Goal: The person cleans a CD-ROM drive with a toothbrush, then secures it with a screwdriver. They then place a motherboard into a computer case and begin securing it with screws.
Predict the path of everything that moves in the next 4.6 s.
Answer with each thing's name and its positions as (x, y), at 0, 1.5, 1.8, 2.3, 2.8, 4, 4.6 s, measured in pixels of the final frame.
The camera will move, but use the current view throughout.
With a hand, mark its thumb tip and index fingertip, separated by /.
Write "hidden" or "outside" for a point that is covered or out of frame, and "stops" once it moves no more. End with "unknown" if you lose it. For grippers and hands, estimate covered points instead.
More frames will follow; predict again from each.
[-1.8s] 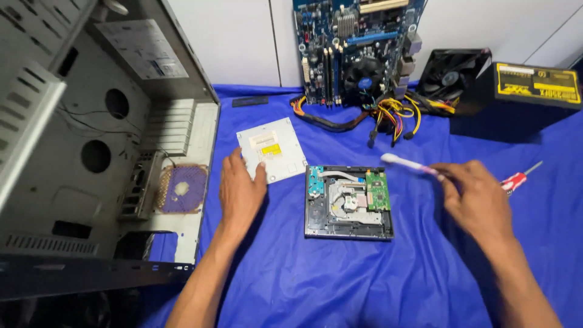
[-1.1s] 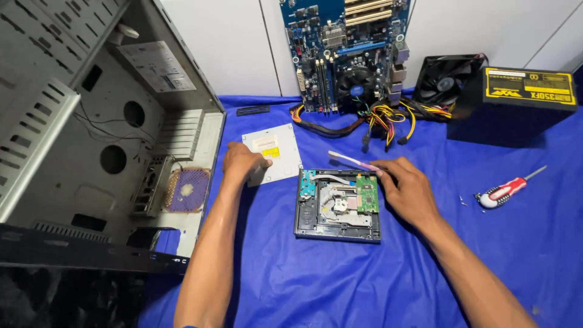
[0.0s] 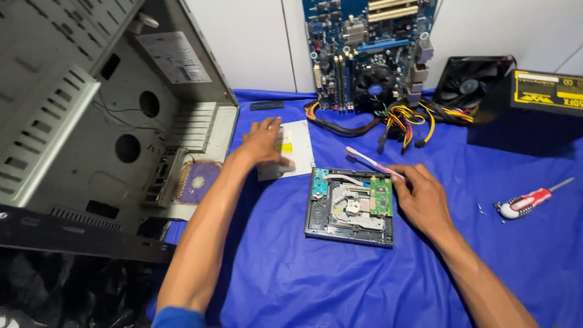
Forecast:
pink and white toothbrush: (381, 168) (401, 148) (446, 131) (444, 150) (374, 177) (387, 164) (388, 162)
silver drive cover plate with yellow label: (285, 150) (339, 164) (359, 158) (363, 158) (297, 142) (367, 182) (365, 186)
left hand: (291, 166)/(279, 120) (313, 166)/(315, 146) (329, 175)/(350, 164) (321, 185)/(332, 158) (256, 146)/(290, 149) (333, 165)/(350, 175) (330, 166)/(344, 175)
right hand: (394, 179)/(387, 168) (416, 168)/(403, 152) (458, 156)/(453, 140) (404, 178)/(420, 162) (391, 183)/(377, 174) (409, 173)/(401, 163) (406, 171)/(398, 161)

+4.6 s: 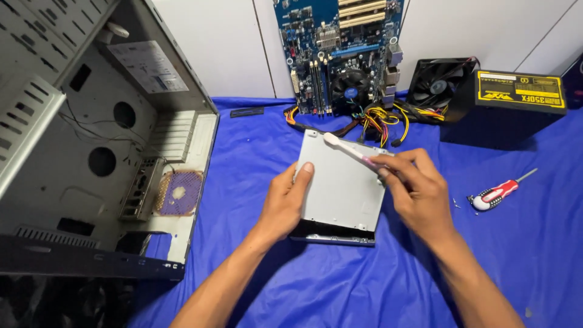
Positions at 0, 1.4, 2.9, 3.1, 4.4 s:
pink and white toothbrush: (364, 159) (365, 179) (419, 143) (418, 143) (368, 174)
silver drive cover plate with yellow label: (342, 183) (312, 152) (361, 194) (362, 191) (331, 205)
left hand: (309, 166)/(323, 175) (275, 146)/(287, 145) (292, 174)/(300, 159) (279, 175)/(283, 166) (289, 204)/(291, 190)
right hand: (382, 167)/(373, 158) (384, 181)/(372, 175) (401, 175)/(398, 181) (399, 175)/(397, 179) (363, 198)/(376, 202)

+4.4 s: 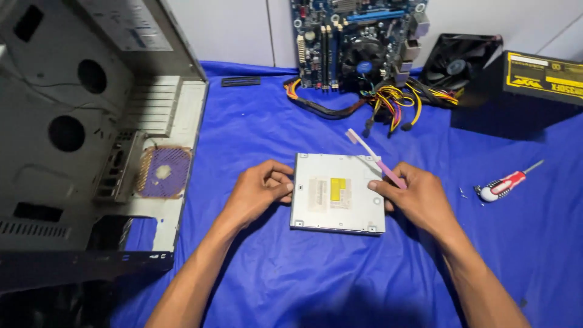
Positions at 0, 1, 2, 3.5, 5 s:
pink and white toothbrush: (377, 159) (391, 168) (432, 220) (389, 225) (389, 225)
left hand: (291, 189)/(293, 173) (310, 190)/(291, 172) (307, 189)/(293, 163) (265, 169)/(263, 152) (293, 189)/(292, 189)
right hand: (372, 185)/(385, 190) (373, 189)/(383, 171) (416, 229)/(410, 216) (450, 201)/(450, 192) (414, 203)/(403, 183)

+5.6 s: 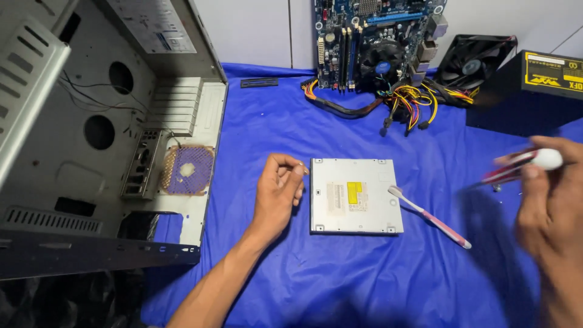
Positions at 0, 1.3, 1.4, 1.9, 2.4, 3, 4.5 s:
red and white screwdriver: (512, 169) (364, 199) (360, 201) (373, 191) (424, 181) (411, 178) (359, 199)
tiny metal screw: hidden (309, 188) (311, 188) (322, 187) (331, 195) (336, 198) (323, 227)
left hand: (301, 167)/(297, 168) (311, 187)/(305, 182) (310, 191)/(314, 181) (318, 190)/(322, 187) (330, 196)/(328, 193) (333, 201)/(334, 198) (316, 227)/(320, 228)
right hand: (533, 164)/(535, 143) (345, 187)/(347, 189) (339, 190)/(342, 191) (357, 188)/(363, 177) (460, 163)/(486, 155) (444, 162)/(474, 160) (363, 208)/(387, 175)

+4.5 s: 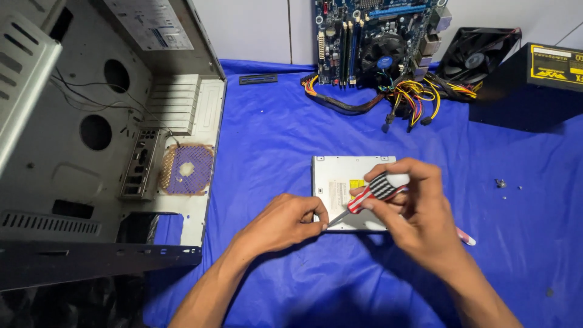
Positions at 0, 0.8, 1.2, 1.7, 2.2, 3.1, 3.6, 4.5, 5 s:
red and white screwdriver: (364, 198) (345, 210) (360, 205) (385, 207) (394, 208) (413, 207) (411, 207) (377, 210) (360, 206)
tiny metal screw: (326, 226) (322, 227) (326, 225) (345, 228) (345, 227) (347, 229) (340, 228) (341, 228) hidden
left hand: (319, 226)/(324, 227) (316, 228)/(321, 225) (320, 229)/(325, 221) (340, 231)/(342, 222) (339, 230)/(343, 221) (342, 228)/(346, 223) (333, 229)/(337, 224) stops
right hand: (368, 206)/(393, 172) (342, 227)/(356, 192) (361, 218)/(386, 182) (384, 218)/(413, 183) (396, 218)/(431, 186) (414, 216)/(457, 186) (413, 216)/(454, 186) (377, 224)/(392, 187) (372, 213)/(354, 170)

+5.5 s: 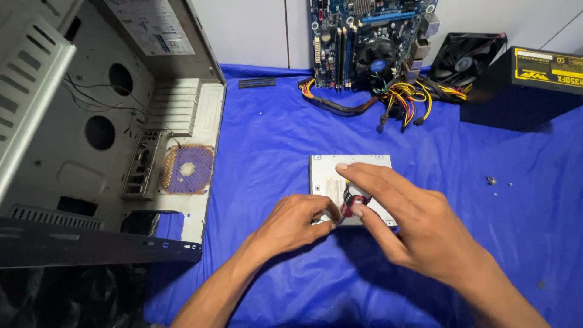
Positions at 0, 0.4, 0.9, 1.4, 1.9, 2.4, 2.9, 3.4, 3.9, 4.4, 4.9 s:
red and white screwdriver: (351, 203) (354, 197) (353, 195) (353, 193) (355, 199) (351, 196) (350, 188) (349, 192) (358, 190) (357, 193) (353, 197)
left hand: (329, 225)/(337, 220) (329, 225)/(336, 218) (330, 225)/(336, 217) (330, 226)/(336, 215) (349, 232)/(336, 212) (344, 208)/(346, 198) (344, 203)/(348, 196) (348, 211)/(344, 199) (352, 218)/(348, 198) (350, 216)/(350, 197) (345, 207)/(351, 204)
right hand: (358, 211)/(344, 172) (360, 206)/(353, 156) (355, 205)/(349, 149) (366, 198)/(346, 149) (345, 210)/(346, 163) (358, 194)/(344, 151) (357, 188)/(343, 150) (354, 194)/(342, 152) (357, 200)/(351, 157) (350, 197)/(349, 161) (357, 194)/(341, 165)

